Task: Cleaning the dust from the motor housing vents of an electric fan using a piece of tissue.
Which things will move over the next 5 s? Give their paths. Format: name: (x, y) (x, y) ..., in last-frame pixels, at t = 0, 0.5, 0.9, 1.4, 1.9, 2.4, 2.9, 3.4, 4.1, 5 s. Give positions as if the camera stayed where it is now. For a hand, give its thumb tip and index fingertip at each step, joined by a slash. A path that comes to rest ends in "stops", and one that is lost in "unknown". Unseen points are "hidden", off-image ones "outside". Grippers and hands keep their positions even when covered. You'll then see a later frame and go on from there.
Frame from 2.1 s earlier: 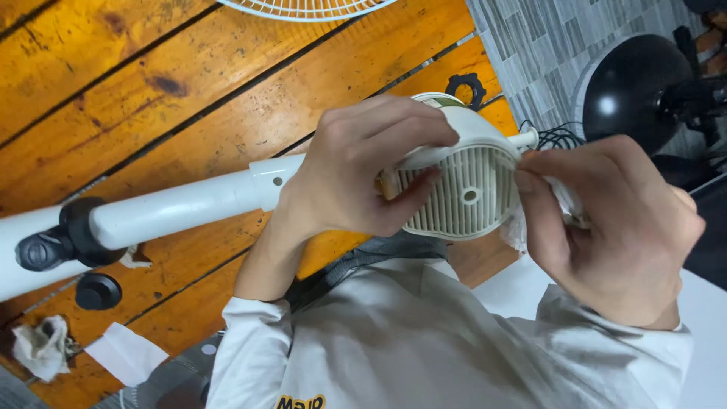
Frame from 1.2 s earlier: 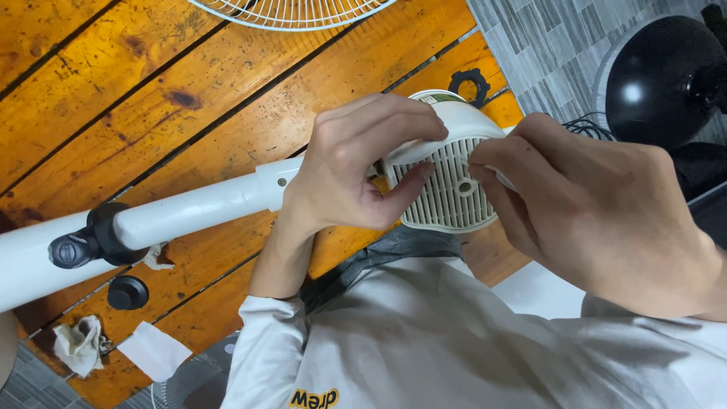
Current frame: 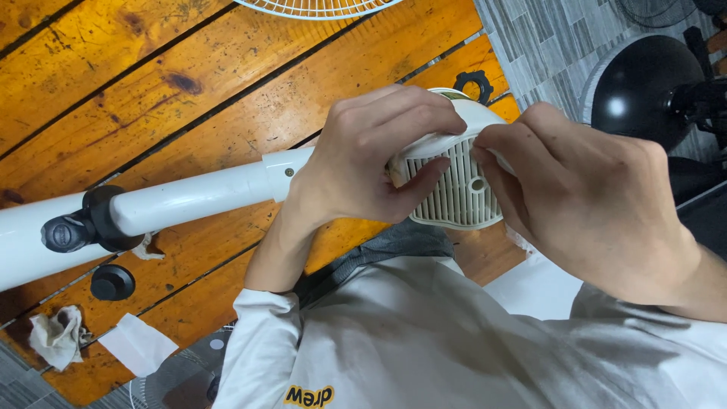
twisted white tissue: (502, 164) (552, 168) (510, 173) (521, 169) (533, 164) (546, 159) (597, 132) (568, 159) (532, 173) (513, 184)
left hand: (431, 152)/(456, 135) (445, 148)/(458, 133) (445, 148)/(461, 130) (447, 151)/(460, 134) (447, 152)/(460, 133) (474, 174)/(460, 123) (415, 108)/(400, 136) (447, 123)/(426, 95) (479, 229)/(475, 111) (472, 241)/(470, 118)
right hand: (492, 136)/(504, 153) (523, 134)/(527, 139) (499, 146)/(501, 157) (495, 139)/(503, 162) (487, 139)/(486, 130) (499, 136)/(509, 133) (563, 100)/(558, 106) (523, 137)/(534, 141) (494, 155)/(513, 153) (522, 220)/(513, 181)

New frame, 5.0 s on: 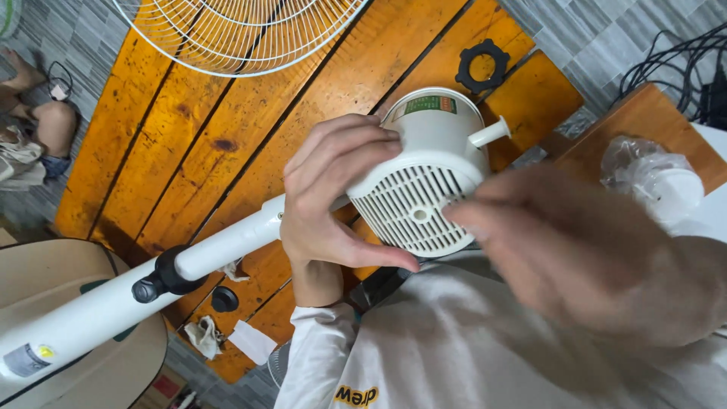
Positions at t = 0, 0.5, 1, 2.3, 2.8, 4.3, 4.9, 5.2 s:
twisted white tissue: (468, 208) (483, 195) (490, 188) (395, 157) (443, 171) (403, 196) (402, 189) (403, 182)
left hand: (427, 278)/(396, 151) (428, 271)/(398, 148) (414, 277)/(390, 154) (433, 276)/(383, 144) (421, 273)/(386, 163) (333, 199)/(344, 188) (347, 182)/(342, 183) (339, 186)/(340, 180)
right hand: (489, 246)/(462, 208) (454, 182)/(455, 171) (439, 167)/(441, 161) (426, 159)/(401, 166) (434, 166)/(434, 169) (344, 168)/(404, 177) (356, 189)/(363, 167) (350, 178)/(373, 165)

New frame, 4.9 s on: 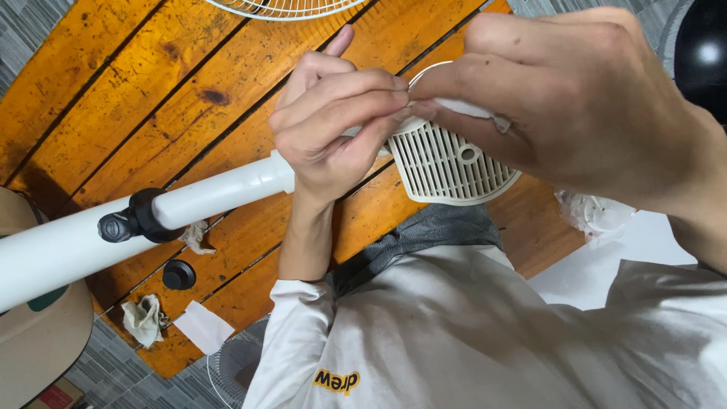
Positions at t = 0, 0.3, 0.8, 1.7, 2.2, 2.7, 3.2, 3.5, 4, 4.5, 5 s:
twisted white tissue: (466, 110) (469, 101) (497, 102) (470, 130) (461, 112) (454, 112) (463, 119) (462, 118) (472, 132) (484, 157) (478, 148)
left hand: (407, 99)/(403, 98) (402, 99)/(402, 95) (374, 109)/(389, 71) (360, 126)/(400, 76) (349, 127)/(403, 80) (352, 132)/(406, 88) (348, 133)/(413, 97) (351, 132)/(416, 96) (408, 129)/(433, 104) (398, 131)/(431, 106) (379, 133)/(428, 105)
right hand: (417, 106)/(424, 87) (412, 94)/(431, 89) (448, 105)/(474, 99) (459, 121)/(506, 120) (443, 106)/(498, 111) (436, 109)/(496, 114) (446, 115)/(490, 117) (448, 107)/(493, 117) (481, 114)/(456, 124) (478, 122)/(442, 135) (472, 109)/(443, 128)

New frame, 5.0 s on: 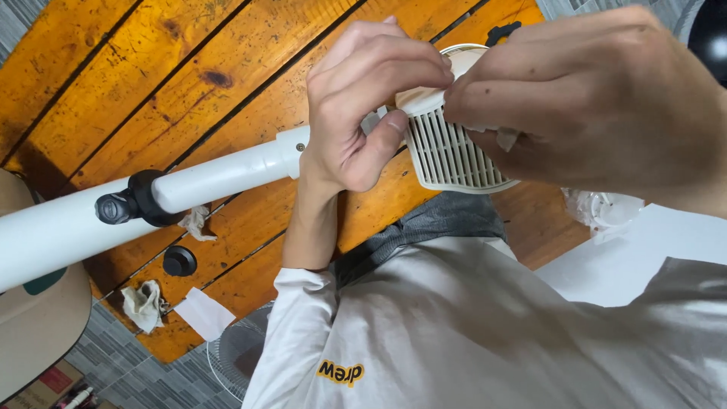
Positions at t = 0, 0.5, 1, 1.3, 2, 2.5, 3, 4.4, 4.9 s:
twisted white tissue: (498, 135) (507, 134) (508, 150) (584, 102) (545, 97) (521, 133) (504, 138) (509, 118) (469, 137)
left hand: (399, 114)/(448, 87) (398, 109)/(424, 85) (411, 108)/(432, 92) (431, 111)/(449, 85) (398, 68)/(395, 82) (487, 164)/(465, 76) (486, 160)/(464, 73) (487, 140)/(463, 77) (438, 76)/(437, 105)
right hand: (493, 93)/(462, 113) (500, 97)/(478, 121) (494, 117)/(487, 135) (477, 125)/(475, 138) (511, 74)/(489, 85) (491, 93)/(502, 124) (525, 94)/(507, 123) (487, 94)/(489, 107) (500, 99)/(456, 109)

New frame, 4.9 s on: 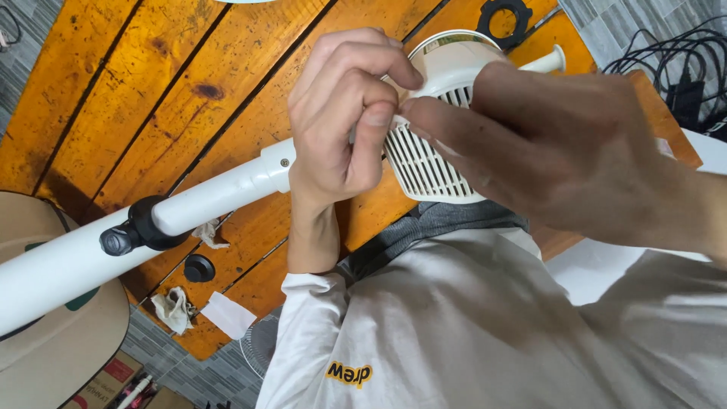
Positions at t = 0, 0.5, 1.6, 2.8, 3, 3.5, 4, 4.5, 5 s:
twisted white tissue: (437, 142) (463, 128) (415, 126) (488, 126) (495, 120) (488, 115) (485, 115) (469, 99) (428, 97)
left hand: (374, 94)/(392, 116) (421, 108)/(419, 106) (396, 114)/(397, 122) (442, 207)/(369, 120) (393, 234)/(350, 128) (332, 233)/(344, 127) (316, 229)/(353, 125) (330, 179)/(402, 111) (384, 117)/(388, 103)
right hand: (469, 97)/(420, 115) (423, 107)/(452, 114) (428, 111)/(407, 113) (448, 93)/(474, 97) (451, 90)/(483, 96) (452, 80)/(489, 97) (448, 85)/(486, 100) (420, 116)/(458, 110) (390, 119)/(452, 89)

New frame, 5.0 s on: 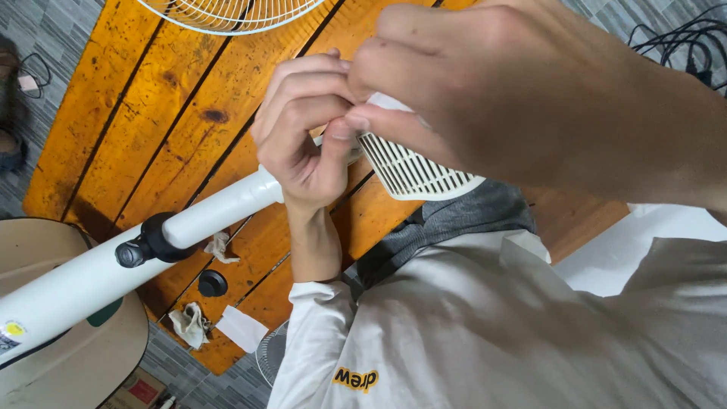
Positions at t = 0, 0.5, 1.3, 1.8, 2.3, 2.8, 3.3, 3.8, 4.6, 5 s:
twisted white tissue: (390, 103) (417, 131) (445, 128) (440, 131) (436, 132) (437, 127) (423, 119) (409, 111) (532, 159) (574, 247)
left hand: (344, 123)/(354, 111) (388, 126)/(374, 115) (288, 129)/(339, 77) (273, 143)/(337, 84) (268, 147)/(340, 91) (269, 149)/(347, 88) (274, 153)/(349, 91) (362, 107)/(363, 105) (311, 108)/(332, 102) (296, 131)/(326, 107)
right hand: (361, 126)/(412, 95) (390, 123)/(415, 113) (403, 109)/(461, 121) (410, 111)/(449, 118) (404, 106)/(460, 117) (401, 105)/(461, 117) (391, 104)/(444, 112) (352, 118)/(388, 96) (497, 159)/(505, 142) (519, 237)/(527, 221)

